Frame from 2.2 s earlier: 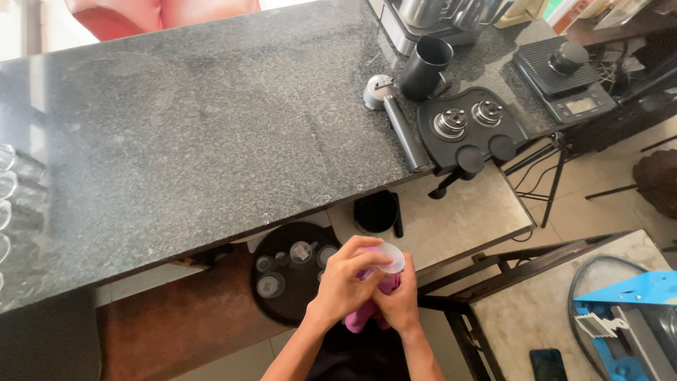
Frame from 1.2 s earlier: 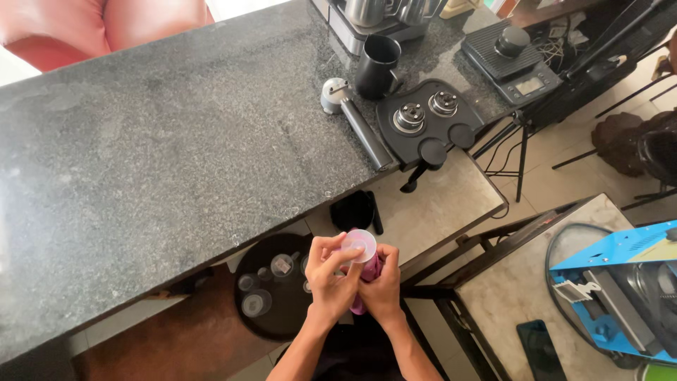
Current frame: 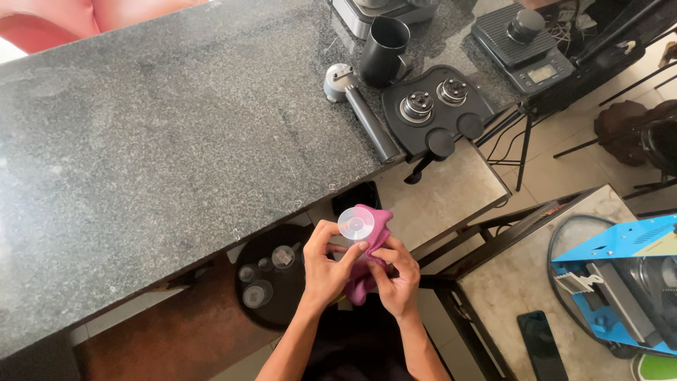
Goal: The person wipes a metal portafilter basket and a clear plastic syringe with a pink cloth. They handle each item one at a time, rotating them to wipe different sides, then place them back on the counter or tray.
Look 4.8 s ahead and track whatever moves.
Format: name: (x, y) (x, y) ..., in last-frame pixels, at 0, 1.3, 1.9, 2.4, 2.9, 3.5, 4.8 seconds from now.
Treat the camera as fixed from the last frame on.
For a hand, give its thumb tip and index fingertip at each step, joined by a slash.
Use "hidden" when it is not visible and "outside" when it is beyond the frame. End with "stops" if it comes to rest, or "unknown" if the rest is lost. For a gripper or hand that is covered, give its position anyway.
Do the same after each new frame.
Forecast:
clear plastic measuring cylinder (syringe-like tube): (354, 235) (392, 260) (363, 250) (376, 263) (370, 237) (382, 255) (437, 238)
pink cloth: (367, 254) (391, 287) (374, 275) (384, 267) (381, 271) (388, 268) (436, 268)
left hand: (365, 243)/(353, 233) (396, 272)/(392, 233) (363, 254)/(358, 225) (372, 265)/(369, 237) (367, 242)/(363, 217) (390, 258)/(376, 233) (434, 235)/(425, 215)
right hand: (369, 257)/(376, 250) (405, 266)/(413, 252) (384, 286)/(375, 265) (398, 267)/(394, 246) (392, 279)/(384, 260) (403, 259)/(398, 241) (450, 260)/(444, 243)

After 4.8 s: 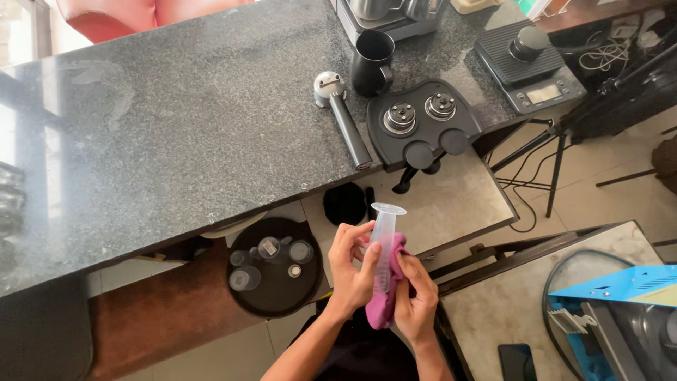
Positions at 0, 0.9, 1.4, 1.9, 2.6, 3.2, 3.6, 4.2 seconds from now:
clear plastic measuring cylinder (syringe-like tube): (383, 248) (392, 261) (380, 250) (370, 267) (366, 271) (351, 265) (362, 271) (347, 271)
pink cloth: (387, 279) (406, 265) (400, 277) (387, 278) (384, 281) (377, 285) (379, 279) (370, 289)
left hand: (380, 245)/(375, 224) (391, 259)/(383, 234) (380, 249)/(371, 227) (370, 267)/(359, 245) (363, 273)/(353, 248) (349, 266)/(339, 243) (359, 274)/(350, 248) (344, 273)/(334, 247)
right hand: (404, 274)/(398, 255) (411, 272)/(405, 256) (402, 281)/(391, 273) (394, 287)/(382, 275) (387, 290)/(376, 280) (385, 300)/(368, 294) (390, 293)/(373, 283) (382, 302)/(366, 293)

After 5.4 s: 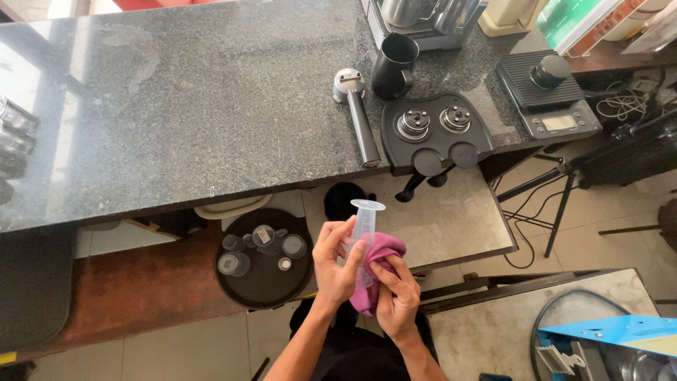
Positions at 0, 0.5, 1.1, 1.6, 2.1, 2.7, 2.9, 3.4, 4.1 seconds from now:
clear plastic measuring cylinder (syringe-like tube): (364, 243) (371, 256) (371, 239) (372, 248) (373, 246) (368, 246) (356, 245) (366, 260) (304, 245)
pink cloth: (376, 269) (385, 257) (383, 268) (384, 256) (386, 260) (385, 251) (372, 266) (379, 262) (321, 285)
left hand: (363, 244)/(355, 218) (370, 255)/(364, 230) (370, 240)/(361, 215) (369, 247)/(363, 224) (365, 244)/(365, 223) (353, 242)/(360, 224) (341, 239)/(347, 221) (365, 257)/(360, 240) (307, 240)/(303, 222)
right hand: (384, 273)/(373, 261) (390, 266)/(380, 257) (394, 269)/(385, 263) (394, 264)/(386, 260) (395, 265)/(385, 256) (389, 266)/(376, 256) (383, 277)/(369, 266) (389, 266)/(384, 250) (338, 273)/(337, 252)

